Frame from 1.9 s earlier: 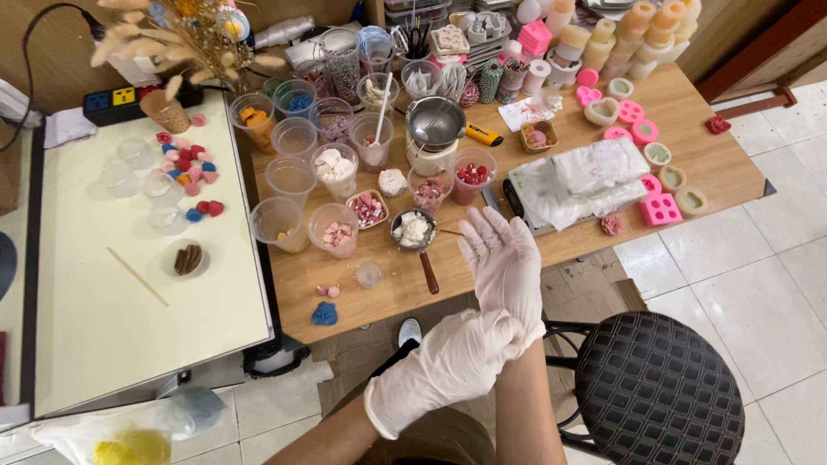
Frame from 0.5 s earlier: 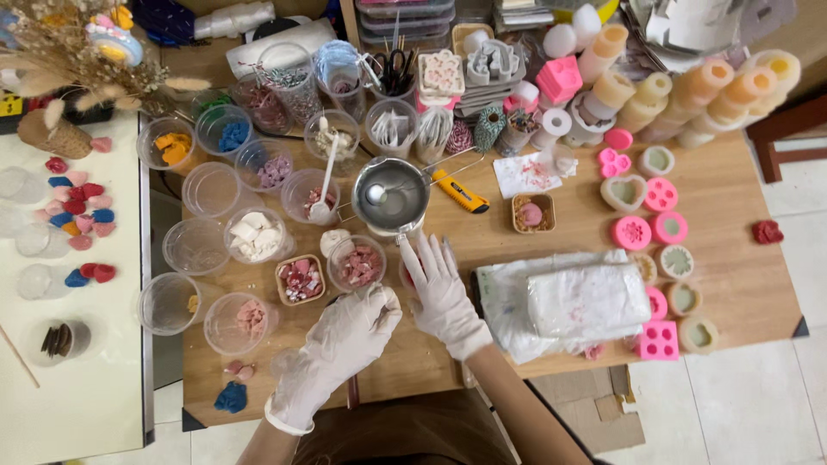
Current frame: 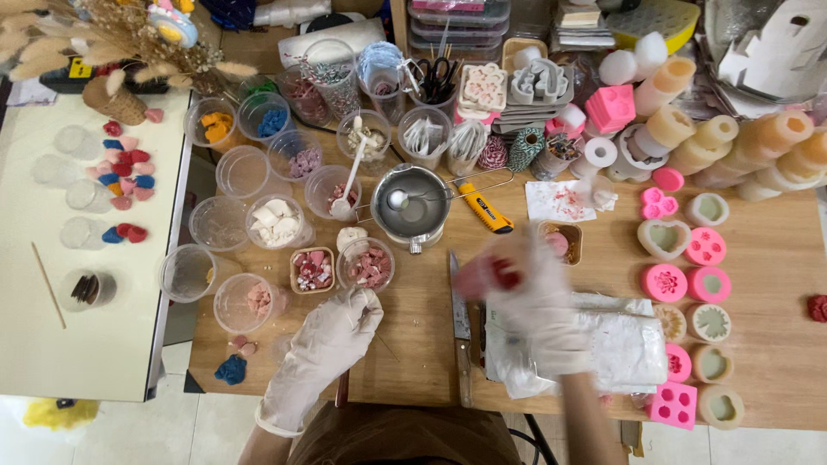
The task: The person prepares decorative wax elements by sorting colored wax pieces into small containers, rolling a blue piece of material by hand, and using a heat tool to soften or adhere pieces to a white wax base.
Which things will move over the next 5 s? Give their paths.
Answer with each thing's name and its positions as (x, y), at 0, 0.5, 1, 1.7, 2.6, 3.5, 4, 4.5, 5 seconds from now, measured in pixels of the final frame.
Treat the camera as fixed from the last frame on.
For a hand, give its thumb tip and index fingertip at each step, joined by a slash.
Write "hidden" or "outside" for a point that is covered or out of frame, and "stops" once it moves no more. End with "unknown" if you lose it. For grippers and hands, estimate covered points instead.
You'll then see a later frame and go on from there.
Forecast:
clear cup of red wax pieces: (491, 274) (643, 251) (632, 246) stops
kitchen knife with wooden handle: (461, 329) (461, 329) (467, 322) (467, 376) (455, 309) (415, 386) (346, 415) (245, 401) (378, 367)
left hand: (372, 317)/(371, 309) (370, 312)/(365, 307) (365, 317)/(357, 307) (452, 318)/(458, 305) (420, 293)/(427, 294) (425, 321)/(427, 319) (321, 336)/(330, 335) (332, 320)/(328, 320) (306, 310)/(316, 308)
right hand: (477, 278)/(484, 255) (617, 261)/(690, 212) (446, 355)/(471, 320) (466, 411)/(490, 370) (449, 343)/(469, 312) (424, 417)/(440, 394) (403, 457)/(421, 417) (352, 430)/(358, 396) (428, 390)/(440, 373)

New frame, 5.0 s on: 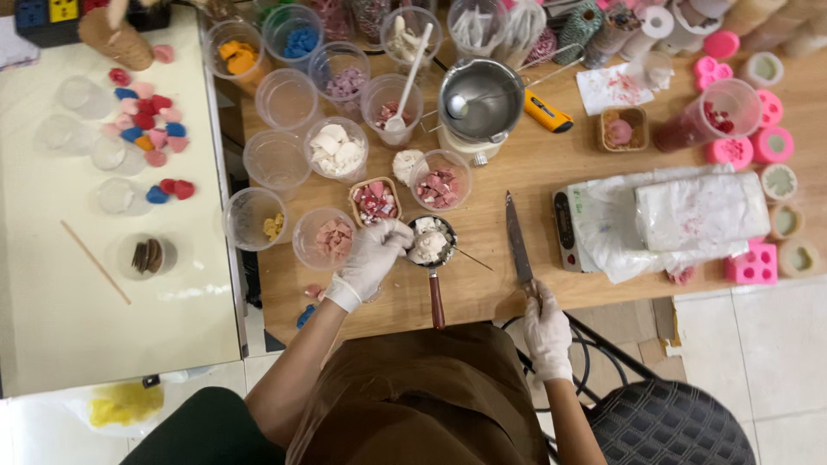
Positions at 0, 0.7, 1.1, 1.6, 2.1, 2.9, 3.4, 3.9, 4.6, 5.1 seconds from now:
kitchen knife with wooden handle: (522, 265) (532, 245) stops
steel melting pot with wire handle: (481, 101) (481, 101) (516, 106) (564, 129) (566, 111) stops
small wooden-handled pan of white wax: (429, 242) (429, 242) (429, 242) (429, 242) (432, 237) (502, 225) (494, 110) (481, 111) stops
left hand: (399, 239)/(410, 235) (446, 295)/(428, 292) (447, 291)/(433, 285) (448, 292)/(430, 289) (452, 293)/(442, 296) (481, 290)/(478, 299) (514, 155)/(510, 160) (546, 192)/(496, 164) (143, 116)/(139, 108) (143, 72)/(123, 38)
right hand: (530, 297)/(535, 281) (515, 171)/(525, 150) (537, 127)/(527, 117) (556, 156)/(550, 152) (495, 163)/(492, 171) (538, 203)/(512, 215) (549, 221)/(528, 225) (539, 212)/(525, 218) (427, 122)/(417, 128) (275, 134)/(270, 143)

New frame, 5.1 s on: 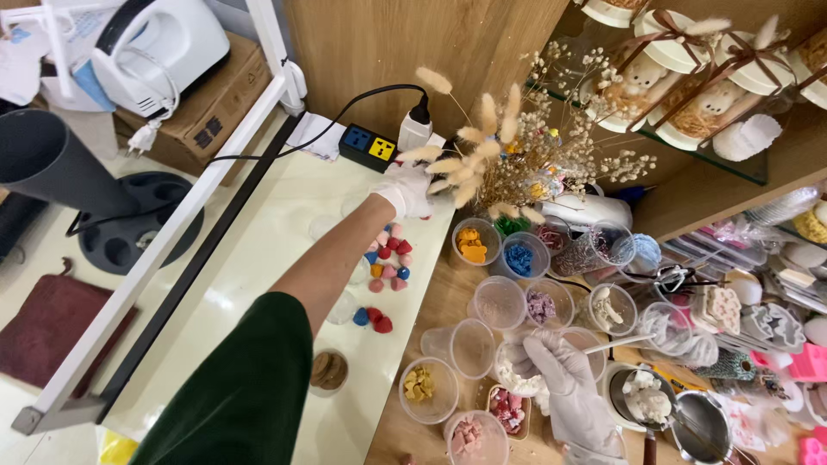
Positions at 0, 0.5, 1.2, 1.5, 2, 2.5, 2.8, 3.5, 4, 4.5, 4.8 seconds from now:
pair of pink wax hearts: (418, 445) (418, 445) (418, 445) (418, 445) (418, 445) (407, 439) (312, 356) (316, 239) stops
empty clear plastic cup: (465, 346) (465, 346) (465, 346) (465, 346) (465, 346) (465, 346) (465, 346) (465, 346) (469, 318) (457, 266) (456, 264)
clear cup of pale pink wax pieces: (474, 439) (474, 439) (474, 439) (474, 439) (474, 439) (474, 439) (474, 439) (474, 439) (464, 405) (461, 405) (495, 436)
left hand: (431, 209)/(432, 180) (444, 191)/(440, 163) (268, 305)/(268, 294) (305, 411)/(307, 403) outside/(414, 451) (419, 450)/(419, 436) (297, 379)/(311, 360) (388, 326)/(385, 286) (467, 303)/(465, 274) (448, 248)/(452, 243) (466, 312)/(470, 274)
right hand: (536, 347)/(518, 342) (505, 313)/(489, 311) (512, 338)/(498, 356) outside outside outside outside/(461, 455) (484, 437)/(516, 404) (434, 428)/(495, 375) (446, 423)/(497, 378) (468, 460)/(536, 416)

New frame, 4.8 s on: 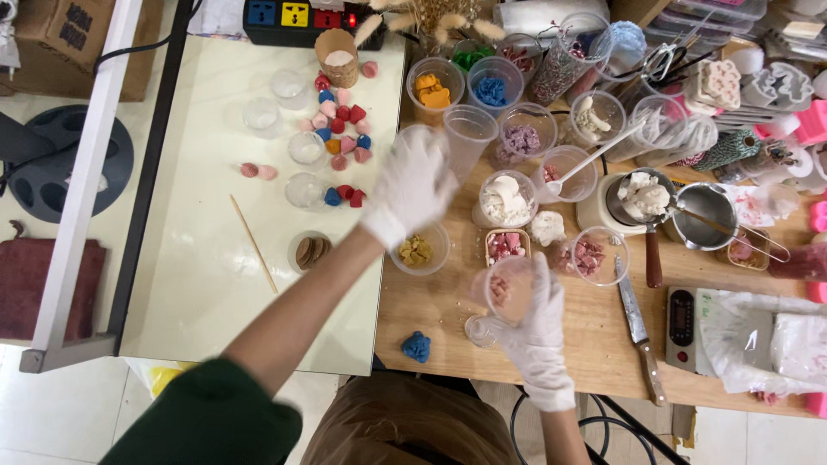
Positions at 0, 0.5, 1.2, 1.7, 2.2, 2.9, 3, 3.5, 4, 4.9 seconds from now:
clear cup of pale pink wax pieces: (508, 289) (578, 331) (629, 352) stops
clear cup of yellow wax pieces: (417, 248) (419, 205) (427, 202) stops
square paper tub of pink, red and white wax bits: (507, 247) (507, 247) (493, 248) (412, 263) (422, 261) stops
tiny clear plastic cup: (481, 331) (481, 331) (481, 331) (481, 331) (481, 331) (478, 335) (478, 338) (532, 341) (548, 336) (479, 244)
left hand: (444, 184)/(436, 141) (432, 227)/(462, 177) (477, 261)/(479, 264) (413, 281)/(414, 281) (472, 266)/(461, 238) (496, 283)/(497, 255) (499, 286)/(507, 263) (525, 293)/(531, 266) (448, 306)/(449, 289) (479, 301)/(475, 270)
right hand: (488, 319)/(542, 257) (555, 349)/(619, 308) (598, 383)/(684, 371) (484, 330)/(492, 306) (510, 348)/(519, 325) (464, 355)/(494, 306) (465, 351)/(493, 308) (517, 350)/(548, 319) (533, 344)/(563, 314) (502, 274)/(509, 244)

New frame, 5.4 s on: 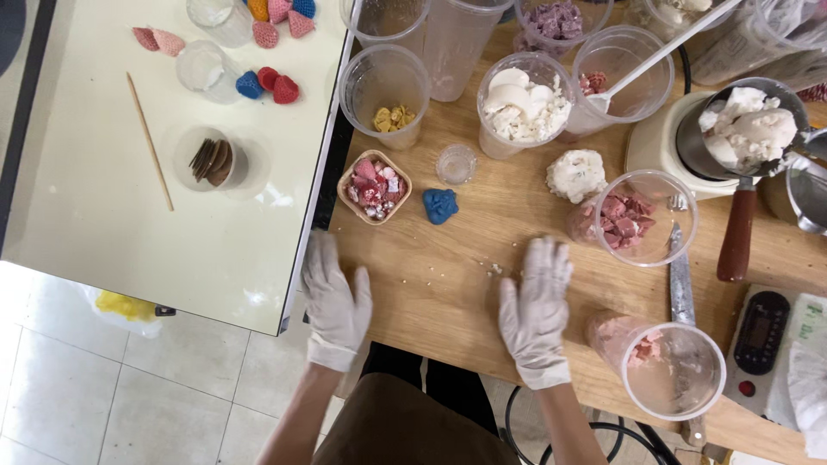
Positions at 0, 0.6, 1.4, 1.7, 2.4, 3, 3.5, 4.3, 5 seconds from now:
white wax crumbs: (491, 267) (505, 277) (502, 293) (501, 306) (494, 366) (494, 366) (494, 366) hidden hidden
left hand: (361, 269)/(325, 235) (493, 316)/(500, 265) (486, 284)/(486, 233) (509, 342)/(529, 301) (467, 309)/(477, 265) (418, 279)/(427, 255) (380, 303)/(394, 296) (424, 327)/(465, 357) (422, 324)/(460, 358)
right hand: (507, 280)/(540, 240) (510, 297)/(545, 263) (532, 335)/(572, 301) (530, 347)/(563, 314) (514, 319)/(529, 279) (515, 315)/(560, 290) (508, 277)/(517, 255) (440, 349)/(443, 342) (440, 360)/(444, 354)

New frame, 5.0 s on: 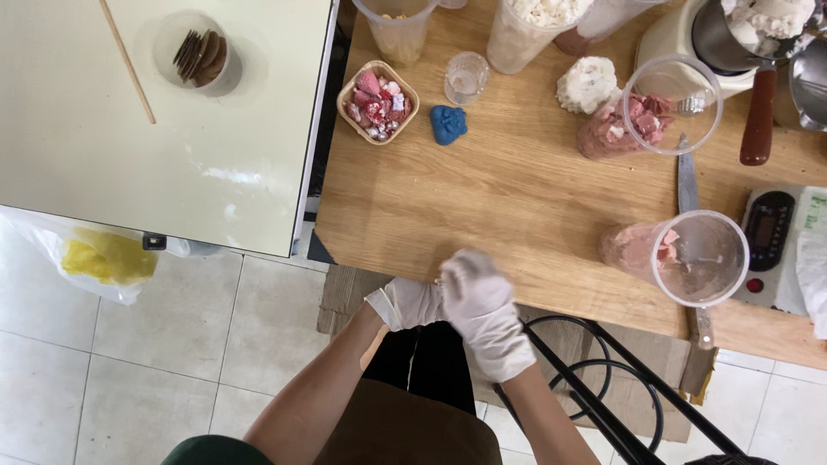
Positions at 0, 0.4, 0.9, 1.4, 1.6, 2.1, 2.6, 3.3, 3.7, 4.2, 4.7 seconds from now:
white wax crumbs: hidden hidden (411, 282) (404, 275) (401, 279) (400, 291) (543, 214) outside hidden hidden hidden
left hand: (426, 249)/(466, 277) (429, 252)/(449, 261) (426, 252)/(462, 284) (426, 254)/(457, 282) (418, 252)/(453, 276) (413, 259)/(446, 281) (416, 294)/(431, 296) (691, 21)/(735, 27) outside outside outside/(79, 61)
right hand: (450, 268)/(453, 263) (448, 266)/(449, 260) (508, 249)/(504, 246) (423, 142)/(417, 135) (424, 217)/(424, 206) (512, 219)/(521, 213) (404, 303)/(402, 292) outside outside outside (583, 44)/(562, 77)

